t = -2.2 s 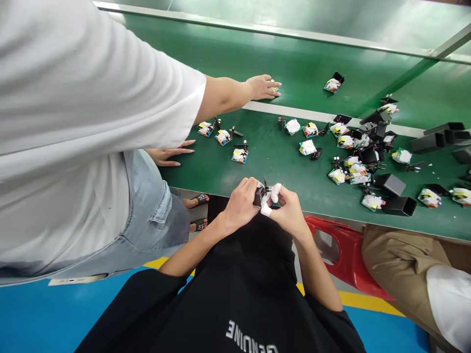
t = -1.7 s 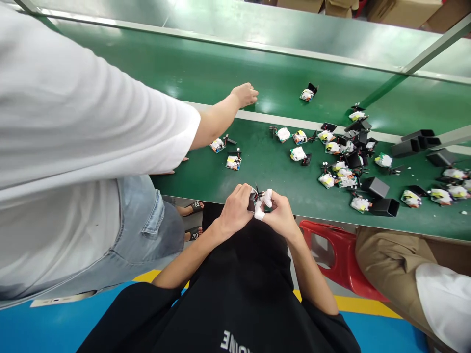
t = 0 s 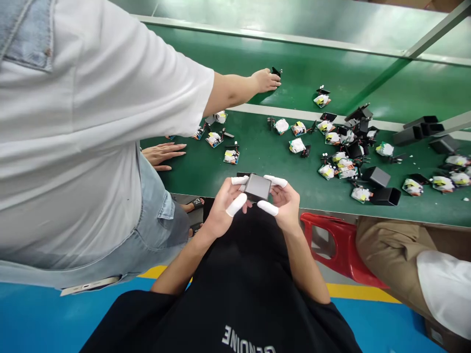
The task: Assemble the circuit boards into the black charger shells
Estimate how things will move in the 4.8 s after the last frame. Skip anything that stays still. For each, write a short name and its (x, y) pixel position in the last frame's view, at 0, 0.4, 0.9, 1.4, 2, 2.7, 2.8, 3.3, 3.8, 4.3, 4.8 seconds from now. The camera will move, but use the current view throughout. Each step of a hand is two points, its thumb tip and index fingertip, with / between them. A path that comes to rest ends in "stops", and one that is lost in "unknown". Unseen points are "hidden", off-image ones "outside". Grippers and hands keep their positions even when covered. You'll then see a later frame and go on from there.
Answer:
black charger shell with circuit board inside: (258, 186) (257, 189) (260, 188) (260, 181) (260, 184) (259, 183) (259, 183) (259, 184) (258, 184) (255, 185) (247, 188)
left hand: (247, 197)/(245, 183) (249, 203)/(243, 187) (251, 200)/(245, 185) (254, 185)/(256, 168) (252, 189)/(254, 171) (251, 189)/(253, 170) (251, 189)/(253, 170) (251, 189)/(252, 171) (251, 190)/(248, 175) (251, 193)/(245, 179) (246, 199)/(240, 181)
right hand: (257, 202)/(266, 178) (266, 191)/(263, 181) (268, 185)/(264, 181) (262, 188)/(260, 180) (262, 193)/(259, 181) (260, 193)/(258, 181) (260, 193)/(258, 181) (260, 192)/(257, 181) (261, 191)/(255, 188) (253, 195)/(257, 194) (246, 202)/(257, 190)

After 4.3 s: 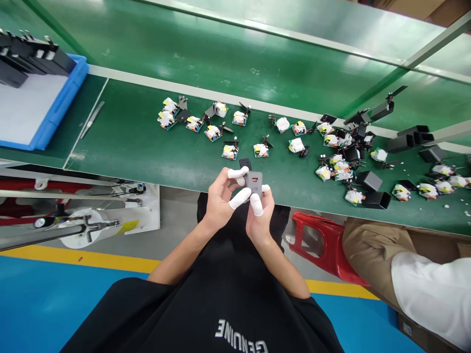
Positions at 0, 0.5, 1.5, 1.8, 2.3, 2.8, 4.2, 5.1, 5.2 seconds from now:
black charger shell with circuit board inside: (254, 182) (245, 185) (229, 200) (214, 209) (201, 204) (200, 197) (209, 194) (210, 198) (211, 198)
left hand: (250, 190)/(244, 175) (244, 195)/(239, 177) (228, 210)/(230, 199) (215, 217)/(215, 211) (205, 213)/(196, 207) (204, 212)/(196, 195) (216, 210)/(205, 200) (220, 210)/(211, 202) (220, 210)/(209, 203)
right hand: (251, 192)/(254, 192) (243, 199)/(255, 187) (243, 209)/(239, 210) (230, 216)/(227, 218) (215, 212)/(224, 203) (209, 209)/(223, 198) (220, 207)/(231, 200) (224, 213)/(234, 206) (224, 213)/(234, 206)

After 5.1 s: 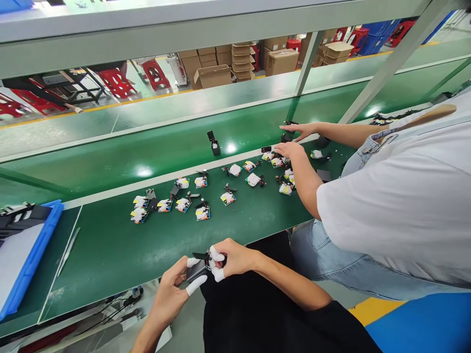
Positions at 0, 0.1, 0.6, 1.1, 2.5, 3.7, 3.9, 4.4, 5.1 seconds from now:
black charger shell with circuit board inside: (197, 270) (198, 269) (198, 272) (198, 273) (204, 278) (210, 278) (209, 280) (206, 275) (212, 265)
left hand: (208, 277)/(199, 273) (208, 277)/(198, 275) (207, 279)/(194, 279) (208, 280)/(199, 276) (213, 286)/(207, 278) (215, 305)/(211, 278) (212, 308)/(211, 278) (216, 284)/(210, 276) (218, 263)/(215, 253)
right hand: (217, 278)/(222, 264) (217, 277)/(223, 264) (217, 277)/(224, 265) (218, 277)/(225, 264) (227, 279)/(229, 271) (229, 280)/(233, 277) (228, 279)/(235, 276) (229, 278)/(233, 275) (229, 259)/(233, 257)

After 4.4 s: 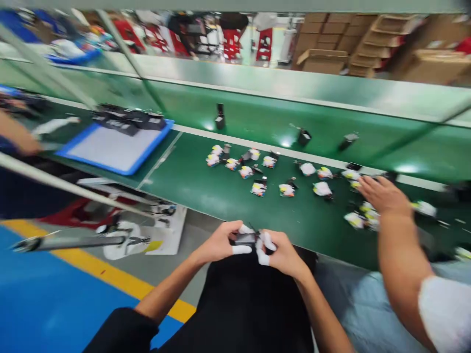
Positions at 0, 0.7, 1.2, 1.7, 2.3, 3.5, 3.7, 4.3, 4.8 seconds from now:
black charger shell with circuit board inside: (246, 238) (254, 235) (266, 231) (261, 233) (261, 233) (260, 238) (261, 239) (261, 239) (260, 242)
left hand: (254, 252)/(248, 242) (263, 237)/(260, 227) (263, 229)/(257, 219) (263, 236)/(262, 226) (264, 238)/(264, 230) (264, 242)/(263, 234) (264, 243)/(264, 235) (264, 244)/(264, 235) (264, 243)/(260, 234)
right hand: (262, 255)/(268, 256) (271, 241)/(276, 242) (285, 236)/(283, 235) (276, 242)/(277, 247) (273, 246)/(281, 250) (273, 250)/(279, 254) (274, 252)/(280, 255) (275, 253)/(280, 255) (277, 249)/(275, 248)

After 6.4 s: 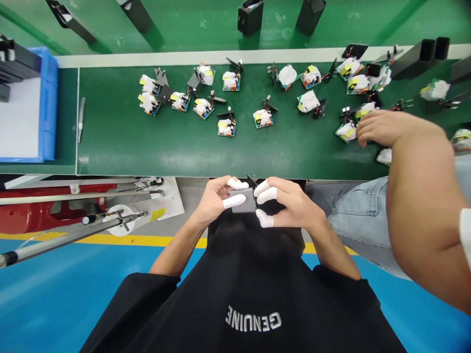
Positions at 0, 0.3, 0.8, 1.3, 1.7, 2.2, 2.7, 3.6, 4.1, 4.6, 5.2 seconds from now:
black charger shell with circuit board inside: (244, 200) (242, 199) (246, 202) (246, 203) (242, 199) (190, 152) (194, 154) (195, 145) stops
black charger shell: (414, 60) (414, 60) (414, 60) (414, 60) (414, 60) (414, 60) (414, 60) (414, 60) (418, 48) outside (236, 168)
left hand: (246, 201)/(239, 191) (245, 199)/(238, 190) (248, 203)/(241, 192) (250, 203)/(242, 193) (246, 202)/(241, 188) (206, 156)/(195, 149) (202, 152)/(194, 152) (218, 123)/(232, 137) (425, 51)/(446, 19) outside (240, 166)/(242, 154)
right hand: (260, 208)/(262, 206) (260, 208)/(260, 204) (262, 210)/(262, 204) (264, 209)/(265, 205) (260, 206)/(258, 201) (257, 158)/(251, 160) (253, 160)/(264, 174) (252, 159)/(259, 167) unknown

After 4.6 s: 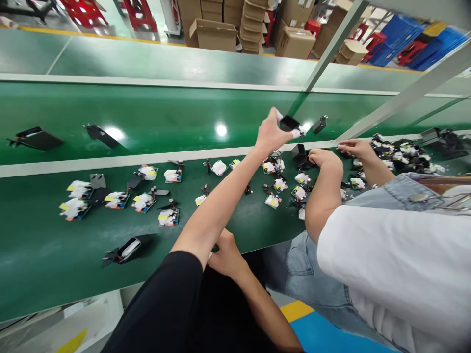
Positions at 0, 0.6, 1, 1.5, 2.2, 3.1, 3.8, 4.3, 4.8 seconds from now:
black charger shell: (288, 125) (179, 265) (192, 233) (199, 237) (186, 257) (188, 276) (195, 283) (196, 281) (195, 279)
white circuit board with black plug cap: hidden (240, 185) (219, 221) (202, 242) (199, 260) hidden (178, 302) (182, 294) (180, 292)
left hand: (292, 130)/(283, 121) (175, 273)/(181, 253) (197, 250)/(188, 232) (195, 234)/(197, 230) (187, 264)/(188, 254) (186, 305)/(172, 269) (198, 327)/(183, 273) (198, 320)/(183, 273) (194, 323)/(184, 269)
right hand: (204, 245)/(210, 250) (234, 189)/(240, 179) (217, 210)/(216, 212) (208, 254)/(200, 237) (201, 279)/(205, 250) unknown

